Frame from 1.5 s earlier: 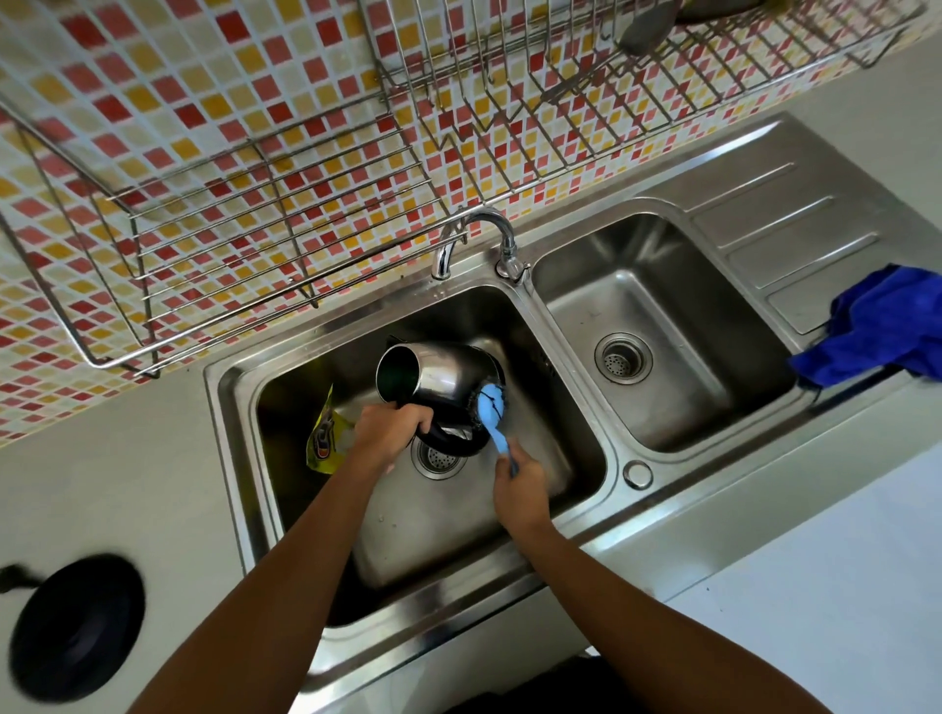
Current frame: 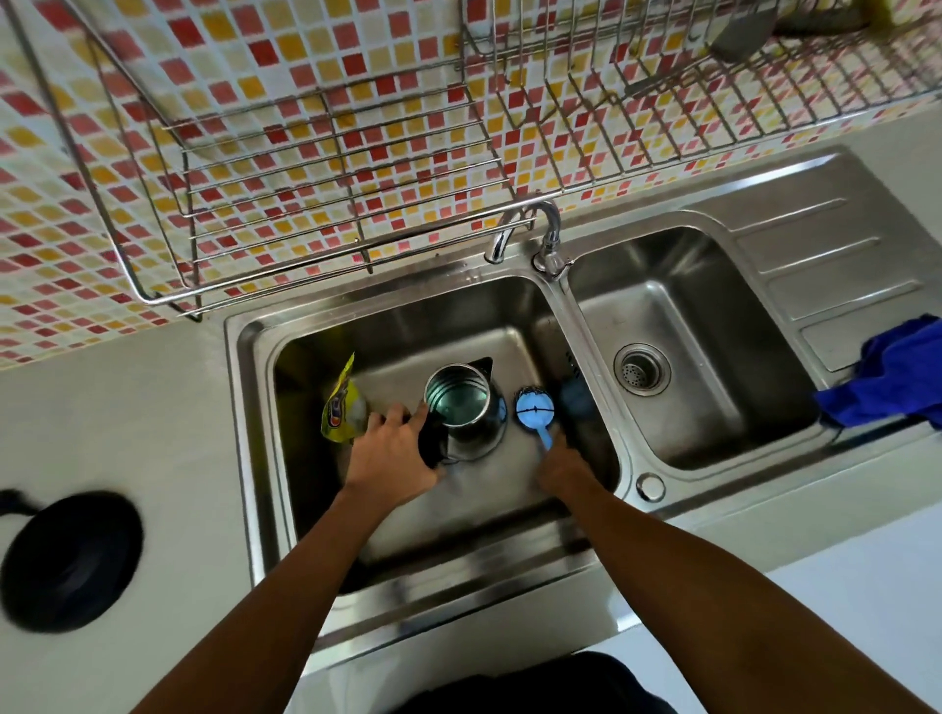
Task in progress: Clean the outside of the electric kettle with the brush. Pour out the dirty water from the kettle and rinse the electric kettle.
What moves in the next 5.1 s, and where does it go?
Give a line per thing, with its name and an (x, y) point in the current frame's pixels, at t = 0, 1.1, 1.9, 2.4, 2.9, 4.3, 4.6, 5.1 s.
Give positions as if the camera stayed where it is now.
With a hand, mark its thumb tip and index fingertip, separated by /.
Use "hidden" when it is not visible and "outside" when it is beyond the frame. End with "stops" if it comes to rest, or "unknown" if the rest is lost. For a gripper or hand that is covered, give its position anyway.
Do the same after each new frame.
steel electric kettle with black lid: (462, 409) (441, 420) (342, 501) (329, 499) (327, 491) (437, 430) (460, 395) (469, 369)
blue dish brush: (539, 421) (547, 444) stops
left hand: (445, 469)/(422, 407) (425, 458)/(412, 451) (370, 422)/(353, 412) (377, 414)/(344, 413) (393, 398)/(354, 389) (445, 398)/(427, 391) (432, 412)/(418, 405) (431, 419)/(421, 408)
right hand: (546, 467)/(562, 432) (441, 412)/(440, 388) (435, 372)/(428, 365) (440, 373)/(435, 367) (448, 368)/(441, 365) (515, 346)/(511, 333) (493, 343)/(486, 328) (467, 360)/(465, 341)

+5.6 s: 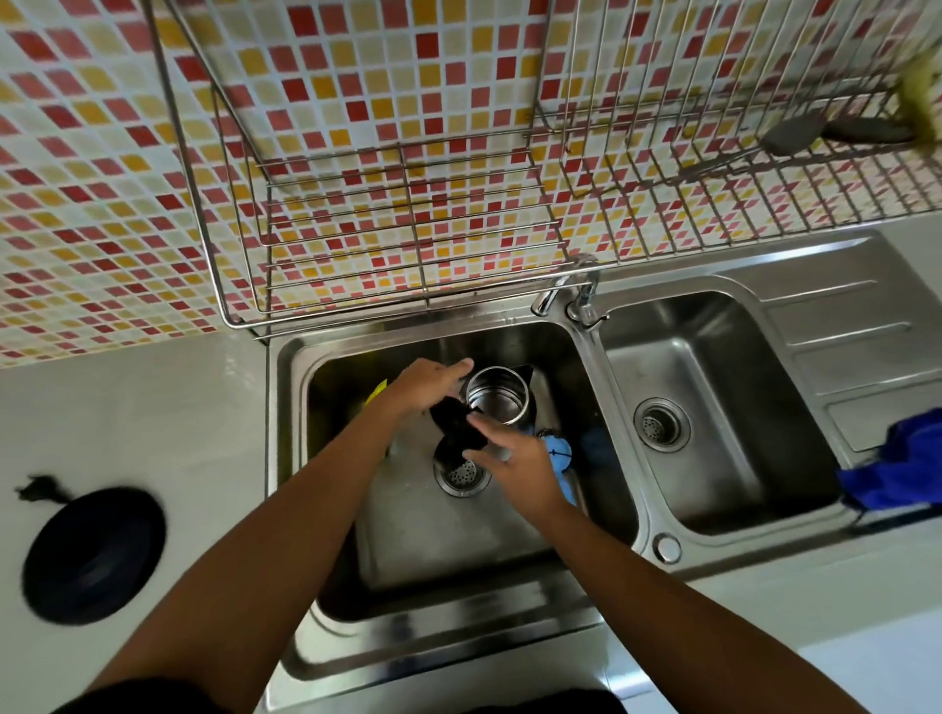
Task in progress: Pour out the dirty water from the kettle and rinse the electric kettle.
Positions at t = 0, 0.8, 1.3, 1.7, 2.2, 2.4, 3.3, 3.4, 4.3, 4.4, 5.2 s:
steel electric kettle with black lid: (492, 411) (495, 408) (504, 399) (549, 395) (570, 383) (554, 395) (509, 413) (514, 413) (517, 402) (526, 424) (530, 432)
left hand: (472, 363)/(463, 394) (478, 432)/(460, 421) (443, 438)/(448, 423) (462, 439)/(473, 423) (482, 413)/(502, 393) (476, 422)/(492, 405) (471, 427)/(468, 411) (473, 428)/(469, 413) (485, 402)/(463, 389) (493, 416)/(471, 402) (505, 409)/(477, 388)
right hand: (468, 458)/(472, 419) (587, 358)/(576, 323) (586, 383)/(584, 371) (629, 388)/(609, 388) (653, 389)/(635, 383) (630, 411)/(610, 407) (558, 460)/(543, 449) (562, 461)/(545, 450) (565, 438)/(546, 438) (572, 457)/(551, 456) (574, 456)/(550, 467)

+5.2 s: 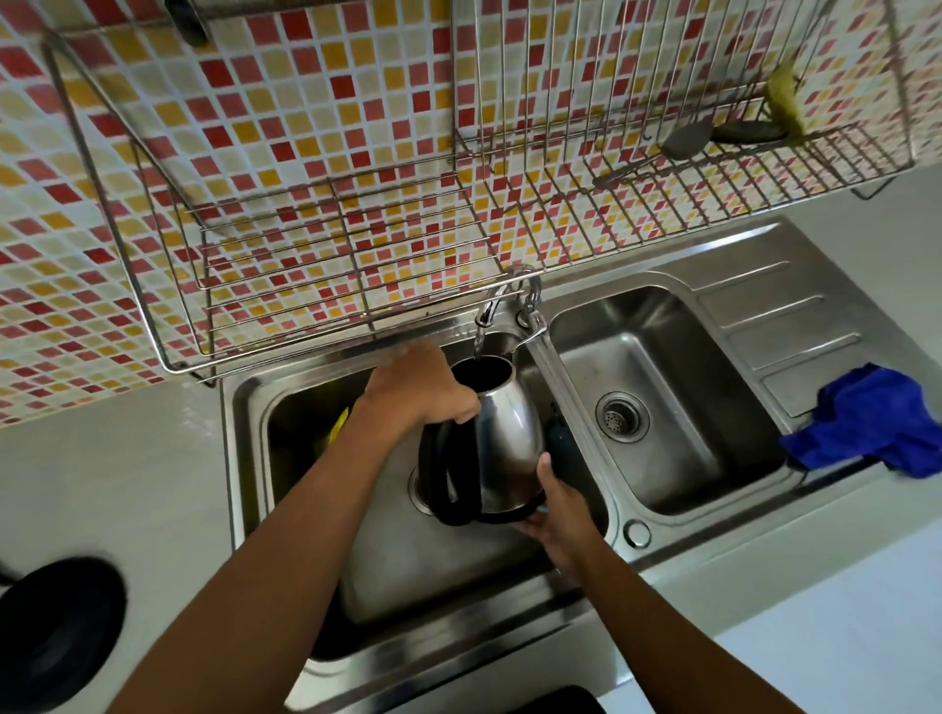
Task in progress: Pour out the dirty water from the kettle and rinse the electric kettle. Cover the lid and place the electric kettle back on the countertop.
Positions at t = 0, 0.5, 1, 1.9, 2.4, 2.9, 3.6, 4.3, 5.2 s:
steel electric kettle with black lid: (492, 439) (494, 428) (481, 432) (446, 429) (459, 422) (460, 421) (445, 425) (442, 428) (398, 500)
left hand: (462, 419)/(433, 402) (461, 415)/(438, 406) (451, 413)/(425, 402) (438, 454)/(409, 424) (446, 452)/(423, 424) (448, 459)/(424, 426) (353, 474)/(351, 457) (413, 486)/(399, 464) (410, 437)/(385, 446)
right hand: (538, 456)/(518, 471) (539, 432)/(522, 456) (528, 443)/(512, 466) (537, 400)/(530, 396) (511, 368)/(507, 358) (534, 340)/(524, 334) (454, 463)/(435, 428) (424, 438)/(425, 410) (478, 389)/(463, 385)

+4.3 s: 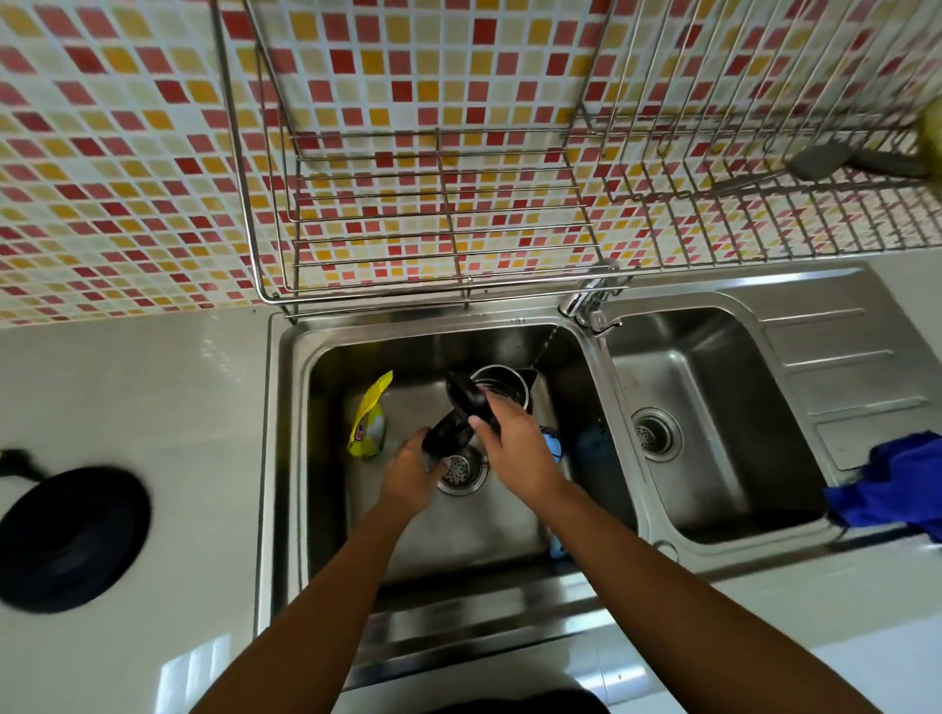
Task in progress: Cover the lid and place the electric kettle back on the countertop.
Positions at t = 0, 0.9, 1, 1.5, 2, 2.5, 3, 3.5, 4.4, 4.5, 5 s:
steel electric kettle with black lid: (487, 411) (444, 466) (427, 476) (389, 480) (379, 464) (400, 429) (404, 428) (408, 427) (454, 460) (462, 462) (334, 443)
left hand: (444, 462)/(432, 438) (473, 415)/(440, 419) (474, 413)/(437, 421) (485, 432)/(438, 417) (500, 425)/(451, 403) (529, 407)/(484, 374) (541, 411)/(498, 363) (543, 413)/(506, 363) (453, 425)/(432, 416) (440, 429)/(428, 409) (107, 459)/(157, 437)
right hand: (474, 418)/(477, 390) (551, 380)/(538, 373) (553, 389)/(540, 377) (544, 425)/(553, 394) (548, 436)/(555, 403) (564, 426)/(576, 394) (567, 428)/(576, 398) (568, 431)/(575, 405) (569, 434)/(534, 434) (562, 431)/(532, 434) (301, 414)/(315, 418)

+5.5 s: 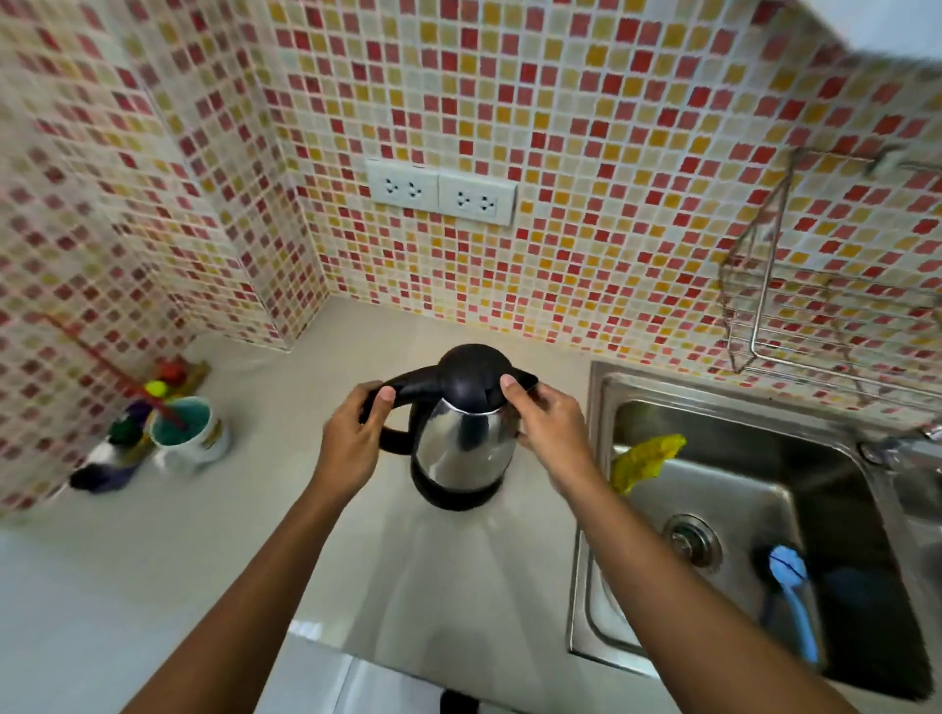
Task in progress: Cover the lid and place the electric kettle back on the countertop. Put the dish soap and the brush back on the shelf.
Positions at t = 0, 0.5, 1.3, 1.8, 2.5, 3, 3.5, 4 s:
blue dish brush: (793, 593) (793, 593) (793, 593) (793, 593) (826, 533) (878, 521) outside outside
yellow dish soap pouch: (643, 462) (643, 462) (643, 462) (673, 456) (697, 477) (838, 478) outside outside
left hand: (386, 390)/(393, 391) (370, 398)/(385, 396) (473, 369)/(467, 358) (687, 489)/(665, 462) (693, 460)/(690, 457) (850, 435)/(842, 424) outside outside
right hand: (501, 380)/(498, 382) (480, 398)/(482, 408) (576, 438)/(568, 445) (779, 565)/(769, 568) (821, 575)/(817, 578) (889, 576)/(882, 573) outside outside

